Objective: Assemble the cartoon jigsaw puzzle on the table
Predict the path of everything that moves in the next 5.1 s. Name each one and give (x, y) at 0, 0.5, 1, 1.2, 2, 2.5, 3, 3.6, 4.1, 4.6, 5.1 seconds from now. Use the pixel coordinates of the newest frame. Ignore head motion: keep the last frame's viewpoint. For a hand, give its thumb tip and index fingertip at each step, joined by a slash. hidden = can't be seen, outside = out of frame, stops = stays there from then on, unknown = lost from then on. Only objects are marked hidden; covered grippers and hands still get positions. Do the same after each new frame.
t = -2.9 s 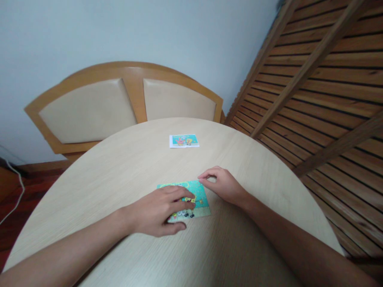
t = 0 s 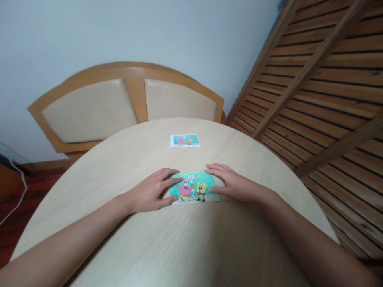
cartoon jigsaw puzzle: (193, 187) (193, 188) (193, 187) (193, 187) (193, 186) (208, 174) (222, 164) (224, 155) (219, 141) stops
left hand: (176, 198)/(186, 180) (177, 198)/(186, 180) (176, 198)/(186, 181) (176, 199)/(187, 181) (178, 198)/(186, 179) (177, 190)/(182, 173) (178, 192)/(182, 175) (178, 191)/(183, 174) (177, 183)/(182, 171) (177, 184)/(182, 168) (180, 181)/(183, 169)
right hand: (208, 190)/(203, 172) (204, 185)/(203, 173) (203, 185)/(203, 173) (203, 184)/(202, 173) (200, 187)/(195, 179) (200, 201)/(196, 183) (204, 181)/(204, 165) (205, 168)/(208, 156) (200, 150)/(205, 141) (200, 177)/(201, 162) (203, 171)/(203, 160)

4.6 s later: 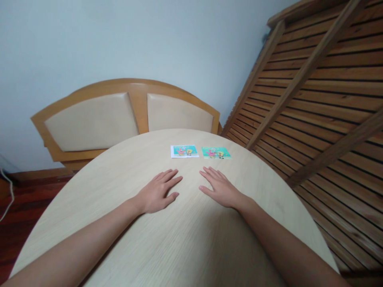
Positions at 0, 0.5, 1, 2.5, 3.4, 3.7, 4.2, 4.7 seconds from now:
cartoon jigsaw puzzle: (216, 153) (216, 153) (216, 158) (192, 193) stops
left hand: (177, 194)/(182, 178) (180, 191)/(183, 179) (180, 192)/(182, 178) (182, 210)/(191, 182) (185, 209)/(189, 190) (183, 209)/(188, 191) (185, 206)/(189, 186) (184, 207)/(189, 186)
right hand: (199, 187)/(200, 172) (202, 181)/(201, 170) (209, 172)/(214, 164) (200, 205)/(194, 184) (197, 190)/(199, 194) (197, 198)/(198, 202) (193, 216)/(190, 207) (192, 206)/(191, 207)

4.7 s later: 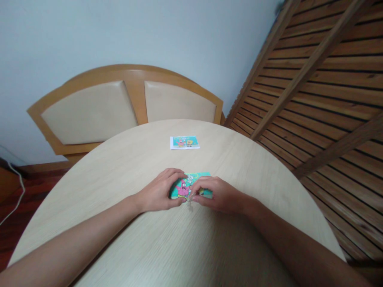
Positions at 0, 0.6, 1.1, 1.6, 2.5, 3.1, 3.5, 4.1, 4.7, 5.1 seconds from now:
left hand: (183, 200)/(188, 178) (186, 203)/(190, 179) (184, 205)/(190, 181) (184, 206)/(191, 180) (186, 200)/(188, 172) (183, 183)/(185, 177) (184, 183)/(185, 179) (186, 182)/(190, 177) (182, 183)/(188, 175) (188, 198)/(188, 171)
right hand: (191, 199)/(190, 199) (195, 204)/(192, 199) (198, 197)/(196, 174) (203, 183)/(195, 172) (199, 177)/(198, 165) (196, 180)/(191, 169) (184, 201)/(182, 195) (193, 181)/(188, 182) (196, 180)/(186, 179) (190, 195)/(190, 173)

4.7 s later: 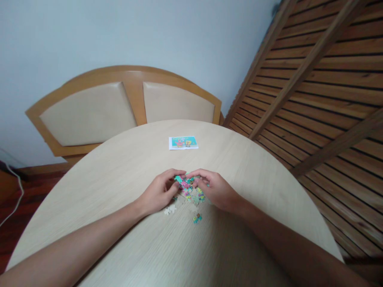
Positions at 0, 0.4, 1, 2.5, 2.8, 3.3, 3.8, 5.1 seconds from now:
left hand: (181, 183)/(187, 175) (187, 198)/(186, 171) (181, 188)/(188, 177) (185, 185)/(190, 185) (180, 177)/(187, 176) (177, 189)/(181, 175) (177, 192)/(180, 195) (168, 184)/(171, 187)
right hand: (194, 180)/(185, 179) (188, 194)/(189, 173) (189, 195)/(183, 181) (202, 189)/(196, 188) (204, 182)/(195, 179) (199, 195)/(197, 180) (201, 184)/(198, 185) (202, 183)/(189, 176)

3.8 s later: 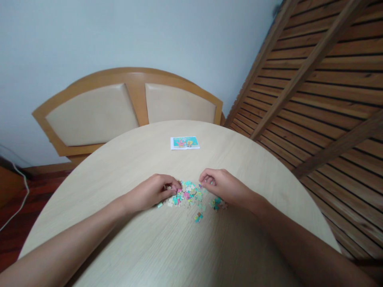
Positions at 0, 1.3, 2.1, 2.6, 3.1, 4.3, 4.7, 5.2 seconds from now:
left hand: (179, 191)/(182, 194) (170, 183)/(172, 186) (156, 210)/(161, 191) (161, 197)/(157, 200) (171, 183)/(175, 188) (185, 197)/(183, 197) (186, 191)/(186, 191) (185, 187)/(184, 189)
right hand: (202, 183)/(199, 184) (204, 182)/(190, 176) (201, 182)/(193, 174) (204, 195)/(198, 191) (210, 191)/(206, 179) (188, 195)/(186, 199) (189, 192)/(188, 195) (191, 192)/(190, 193)

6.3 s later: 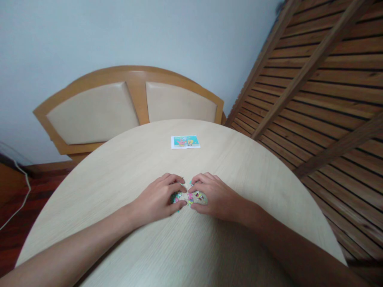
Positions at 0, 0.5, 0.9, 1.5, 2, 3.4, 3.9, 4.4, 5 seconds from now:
cartoon jigsaw puzzle: (190, 197) (193, 199) (195, 199) (197, 195) (199, 195) stops
left hand: (185, 203)/(188, 194) (186, 206)/(189, 197) (189, 209)/(193, 196) (187, 196)/(189, 199) (190, 199)/(192, 201) (185, 193)/(191, 196) (184, 192)/(193, 194) (189, 199)/(193, 201) (190, 199)/(199, 189)
right hand: (193, 207)/(189, 195) (197, 212)/(194, 197) (196, 200)/(197, 197) (212, 190)/(209, 192) (226, 206)/(218, 195) (217, 194)/(213, 202) (214, 190)/(206, 196) (208, 193)/(205, 194) (199, 200)/(192, 184)

